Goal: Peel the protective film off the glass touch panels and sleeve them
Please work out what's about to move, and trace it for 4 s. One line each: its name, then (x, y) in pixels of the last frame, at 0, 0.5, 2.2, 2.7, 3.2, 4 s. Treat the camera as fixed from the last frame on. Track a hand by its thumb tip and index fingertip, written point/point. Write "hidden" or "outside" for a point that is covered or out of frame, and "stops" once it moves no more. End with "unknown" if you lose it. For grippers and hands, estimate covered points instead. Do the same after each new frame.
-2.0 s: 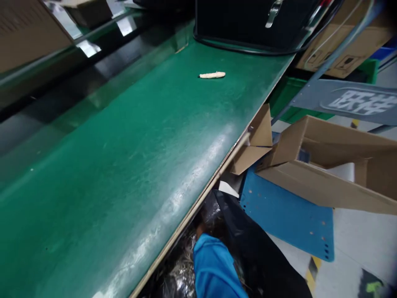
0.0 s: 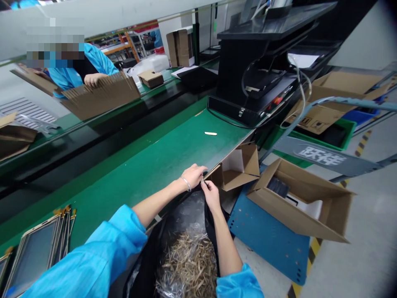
black trash bag: (183, 248) (182, 253) (187, 238) (172, 235) (167, 253) (158, 292)
left hand: (200, 176)/(207, 172) (200, 190)/(201, 176) outside outside outside (321, 196)/(312, 195)
right hand: (202, 182)/(202, 185) (203, 176)/(202, 182) outside unknown

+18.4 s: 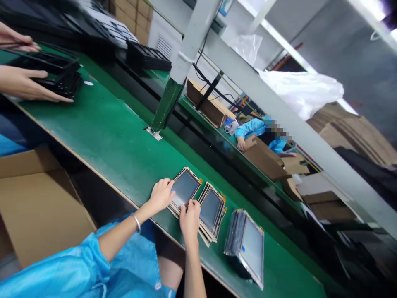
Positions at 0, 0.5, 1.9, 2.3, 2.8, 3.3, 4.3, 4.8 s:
glass touch panel: (184, 189) (190, 191) (196, 261) (207, 266) (215, 231) (225, 233) (220, 237) (150, 167)
left hand: (173, 191)/(175, 183) (195, 180)/(188, 181) (199, 251)/(196, 254) (210, 251)/(201, 253) (207, 224)/(210, 216) (214, 224)/(217, 216) (198, 210)/(207, 217) (145, 166)/(144, 156)
right hand: (184, 205)/(187, 200) (182, 207)/(185, 199) (223, 237)/(218, 236) (234, 261)/(233, 262) outside (221, 279)/(214, 280) (221, 223)/(219, 231) unknown

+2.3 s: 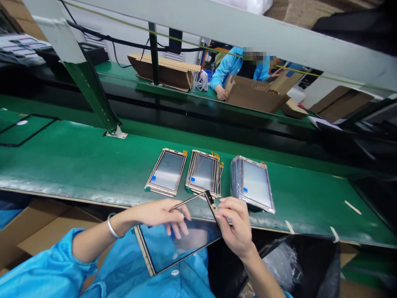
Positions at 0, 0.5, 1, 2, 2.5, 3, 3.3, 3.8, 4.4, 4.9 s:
glass touch panel: (180, 234) (198, 195) (202, 194) (183, 204) (109, 173) (68, 174) (70, 171) stops
glass touch panel: (167, 171) (167, 171) (167, 171) (167, 171) (167, 171) (167, 171) (167, 171) (169, 171) (164, 170) (171, 212)
left hand: (189, 217)/(189, 221) (194, 192)/(198, 183) (193, 190)/(199, 181) (175, 185)/(191, 186) (110, 174)/(107, 165) (110, 166)/(106, 156) (161, 177)/(159, 167) (160, 177)/(159, 168) (155, 174)/(152, 160) (167, 206)/(176, 202)
right hand: (218, 214)/(214, 216) outside (219, 231)/(215, 234) (189, 188)/(189, 196) unknown

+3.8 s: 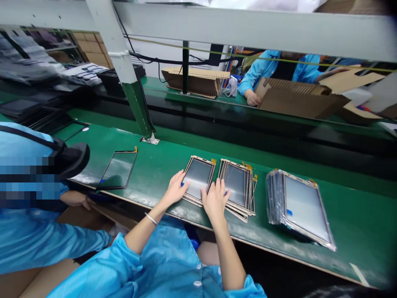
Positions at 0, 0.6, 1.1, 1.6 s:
glass touch panel: (197, 178) (195, 178) (206, 224) (195, 235)
left hand: (188, 183)/(187, 174) (187, 181)/(183, 166) (202, 216)/(209, 213) (200, 229)/(207, 229)
right hand: (203, 189)/(209, 182) (205, 191)/(205, 185) (245, 199)/(234, 211) (225, 207)/(218, 204)

